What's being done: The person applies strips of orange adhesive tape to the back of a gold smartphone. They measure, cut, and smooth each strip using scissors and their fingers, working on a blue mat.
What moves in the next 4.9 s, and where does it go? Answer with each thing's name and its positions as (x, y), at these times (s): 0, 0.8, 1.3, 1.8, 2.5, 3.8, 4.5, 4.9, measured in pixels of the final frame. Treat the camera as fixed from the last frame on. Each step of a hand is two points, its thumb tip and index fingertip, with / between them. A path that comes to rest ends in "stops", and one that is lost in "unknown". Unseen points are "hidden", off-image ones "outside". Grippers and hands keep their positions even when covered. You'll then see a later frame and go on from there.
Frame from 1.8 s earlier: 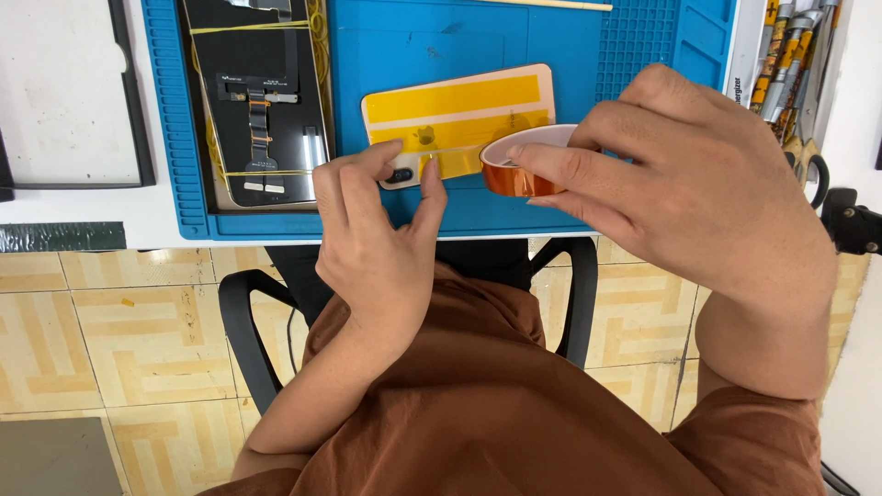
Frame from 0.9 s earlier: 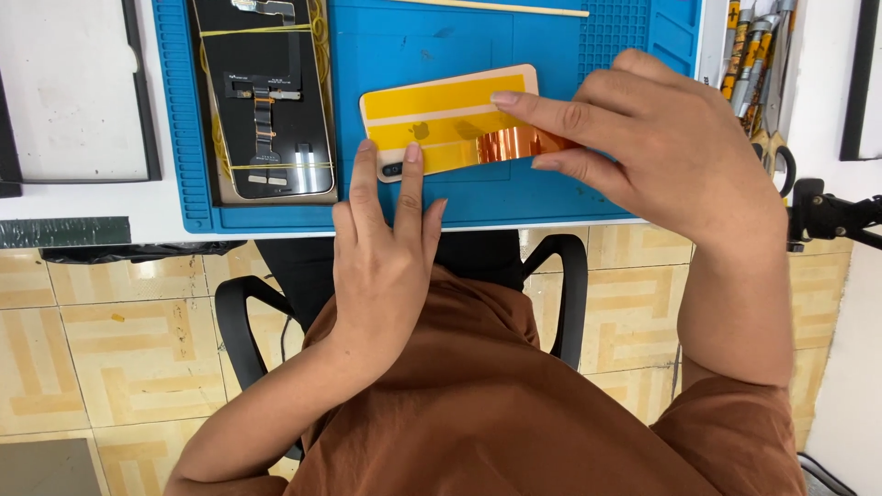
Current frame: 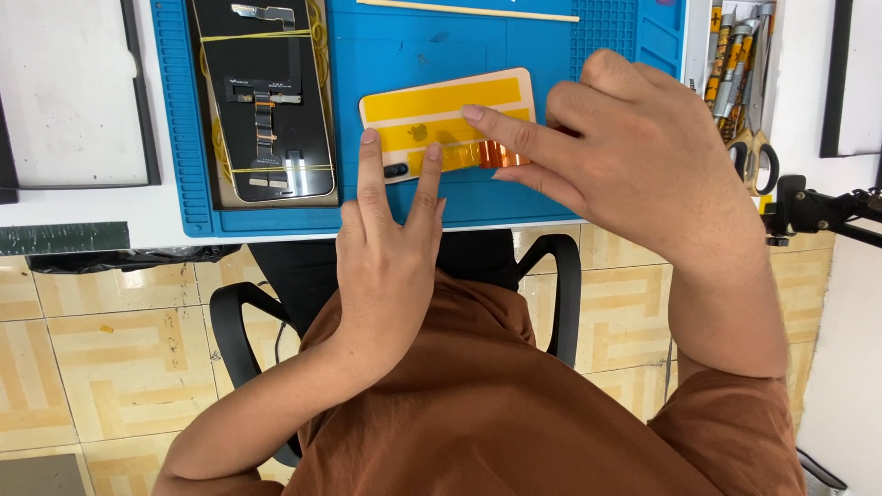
roll of orange tape: (524, 153) (529, 155) (526, 149) (555, 141) (564, 141) (554, 130) (537, 151) (528, 152)
gold smartphone: (448, 124) (450, 125) (451, 125) (453, 125) (455, 127) (471, 141) stops
scissors with tan handles: (754, 121) (754, 121) (754, 121) (754, 121) (754, 121) (765, 139) (561, 277) (542, 261)
left hand: (430, 193)/(428, 145) (453, 198)/(448, 145) (449, 198)/(468, 146) (451, 203)/(469, 145) (498, 205)/(493, 148) (517, 214)/(505, 162) (511, 163)/(502, 129) (495, 167)/(486, 136)
right hand: (505, 168)/(479, 110) (508, 180)/(489, 101) (531, 154)/(506, 108) (554, 144)/(534, 104) (533, 156)/(536, 84) (754, 170)/(785, 138) (568, 324)/(573, 279) (543, 299)/(553, 257)

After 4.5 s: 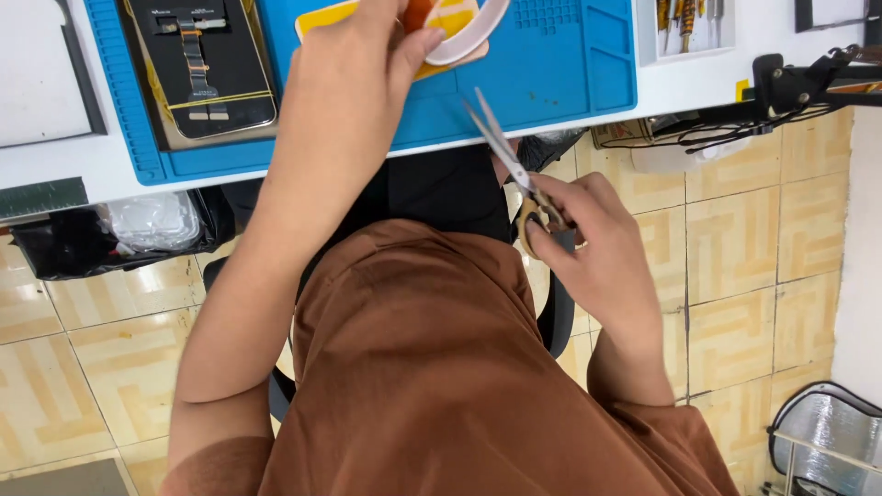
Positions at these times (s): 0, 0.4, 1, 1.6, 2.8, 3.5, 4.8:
roll of orange tape: (458, 19) (446, 16) (458, 16) (445, 9) outside (415, 39) (463, 112)
scissors with tan handles: (520, 175) (496, 158) (489, 138) (489, 138) (560, 87) outside outside
left hand: (433, 37)/outside (414, 40)/(399, 6) (430, 58)/(402, 23) (418, 39)/(396, 18) (390, 9)/(390, 2) (392, 53)/(401, 6) (389, 119)/(353, 14)
right hand: (535, 224)/(532, 176) (505, 201)/(505, 151) (496, 174)/(495, 122) (500, 179)/(500, 122) (567, 131)/(582, 70) outside (487, 160)/(482, 138)

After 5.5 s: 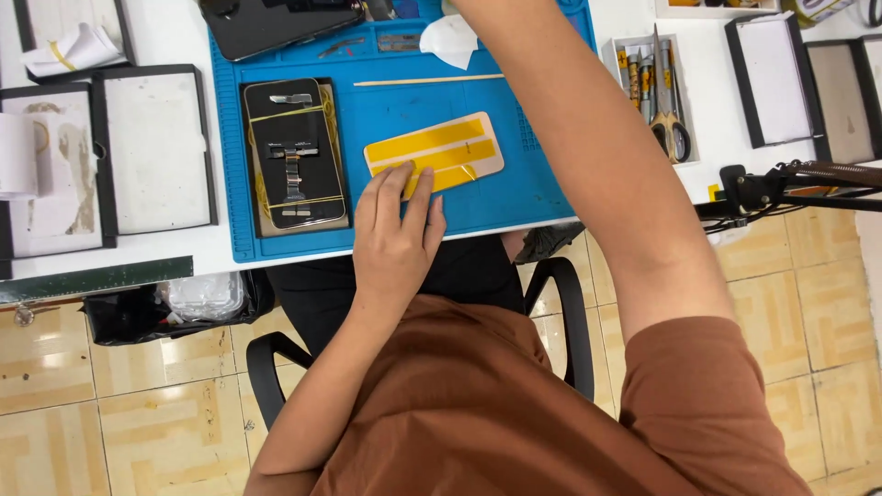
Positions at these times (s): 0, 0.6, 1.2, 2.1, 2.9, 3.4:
gold smartphone: (434, 156) (436, 159) (437, 159) (459, 155) (474, 152) (465, 168)
scissors with tan handles: (664, 103) (664, 103) (664, 103) (725, 113) (731, 74) (740, 76)
left hand: (435, 196)/(426, 172) (434, 200)/(430, 167) (454, 208)/(442, 170) (493, 192)/(518, 121) (507, 200)/(561, 150) (482, 203)/(573, 183)
right hand: (437, 46)/(439, 13) (467, 204)/(457, 170) (496, 203)/(497, 166) (712, 135)/(732, 107) (745, 107)/(750, 71) (663, 137)/(676, 113)

